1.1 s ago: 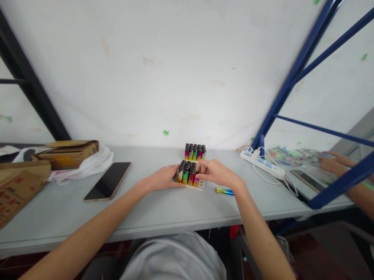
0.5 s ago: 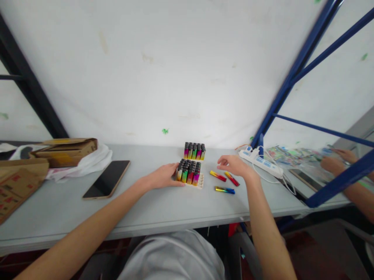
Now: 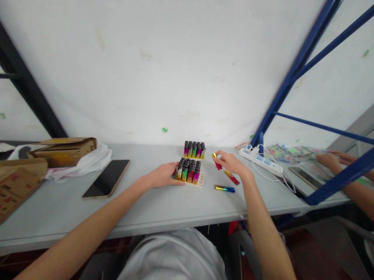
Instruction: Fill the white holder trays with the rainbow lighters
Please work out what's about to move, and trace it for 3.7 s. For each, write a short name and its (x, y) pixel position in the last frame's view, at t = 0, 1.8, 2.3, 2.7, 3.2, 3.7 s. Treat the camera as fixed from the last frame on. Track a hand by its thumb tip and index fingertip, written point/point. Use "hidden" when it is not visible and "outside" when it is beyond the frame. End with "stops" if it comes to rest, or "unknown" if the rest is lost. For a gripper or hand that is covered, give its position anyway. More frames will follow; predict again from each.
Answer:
red and yellow lighter: (217, 161) (204, 158) (208, 154) (206, 166) (203, 167) (203, 168)
right hand: (214, 159)/(213, 160) (197, 156)/(203, 164) (201, 155)/(204, 161) (203, 162)/(204, 168) (202, 167)/(201, 168) (209, 176)/(207, 174)

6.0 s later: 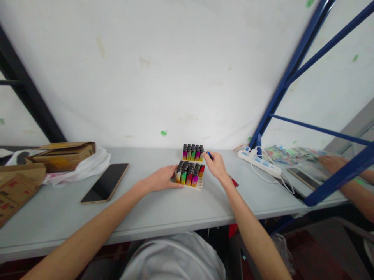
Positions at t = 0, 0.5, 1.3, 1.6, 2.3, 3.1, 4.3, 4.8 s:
blue and yellow lighter: (210, 156) (208, 151) (201, 174) stops
red and yellow lighter: (234, 182) (234, 182) (234, 182) (234, 182) (234, 182) (234, 182) (213, 159) (212, 155)
right hand: (203, 152)/(209, 162) (204, 151)/(203, 156) (202, 170)/(200, 169) (202, 170)/(201, 170) (201, 171)/(200, 171) (226, 164)/(227, 163) (210, 151)/(207, 153) (203, 150)/(209, 161)

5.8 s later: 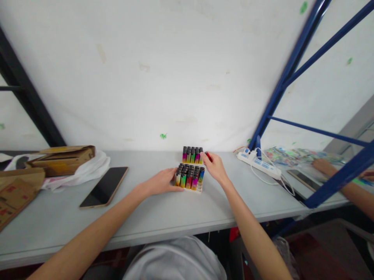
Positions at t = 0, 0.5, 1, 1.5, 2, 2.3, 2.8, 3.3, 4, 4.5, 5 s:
white holder tray of lighters: (189, 179) (189, 179) (189, 179) (189, 179) (189, 179) (189, 179) (191, 169) (192, 166) stops
purple and yellow lighter: (195, 182) (195, 182) (195, 182) (195, 182) (195, 182) (195, 182) (196, 171) (197, 166) stops
red and yellow lighter: (209, 157) (204, 172) (201, 178) (201, 179) (201, 179) (201, 178) (201, 167) stops
left hand: (184, 190)/(184, 175) (184, 190)/(184, 175) (184, 190)/(184, 175) (184, 190)/(185, 174) (184, 190)/(184, 174) (183, 189)/(183, 175) (187, 178)/(181, 169) (189, 174)/(180, 171) (190, 176)/(182, 173) unknown
right hand: (201, 153)/(205, 163) (200, 168)/(203, 172) (202, 176)/(200, 176) (201, 179)/(201, 180) (203, 175)/(200, 172) (209, 168)/(208, 167) (205, 178)/(205, 172) (198, 175)/(198, 173) (193, 175)/(196, 165) (194, 174)/(196, 166) unknown

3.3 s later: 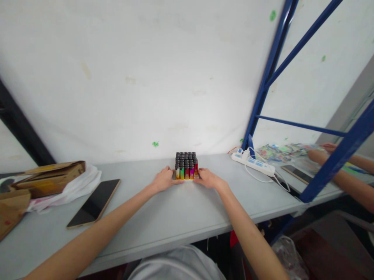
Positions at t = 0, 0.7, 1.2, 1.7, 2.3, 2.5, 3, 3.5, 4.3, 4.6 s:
white holder tray of lighters: (186, 172) (186, 172) (187, 172) (187, 172) (187, 172) (187, 172) (187, 173) (180, 177) (178, 179) (177, 179)
white holder tray of lighters: (186, 159) (186, 159) (186, 159) (186, 159) (186, 159) (186, 159) (186, 159) (179, 161) (178, 163) (177, 163)
purple and yellow lighter: (192, 172) (191, 172) (192, 172) (192, 173) (192, 173) (192, 173) (192, 173) (186, 178) stops
red and yellow lighter: (196, 169) (196, 169) (196, 170) (196, 171) (196, 171) (196, 171) (196, 170) (190, 175) stops
right hand: (193, 180)/(194, 179) (189, 181)/(191, 170) (189, 180)/(191, 171) unknown

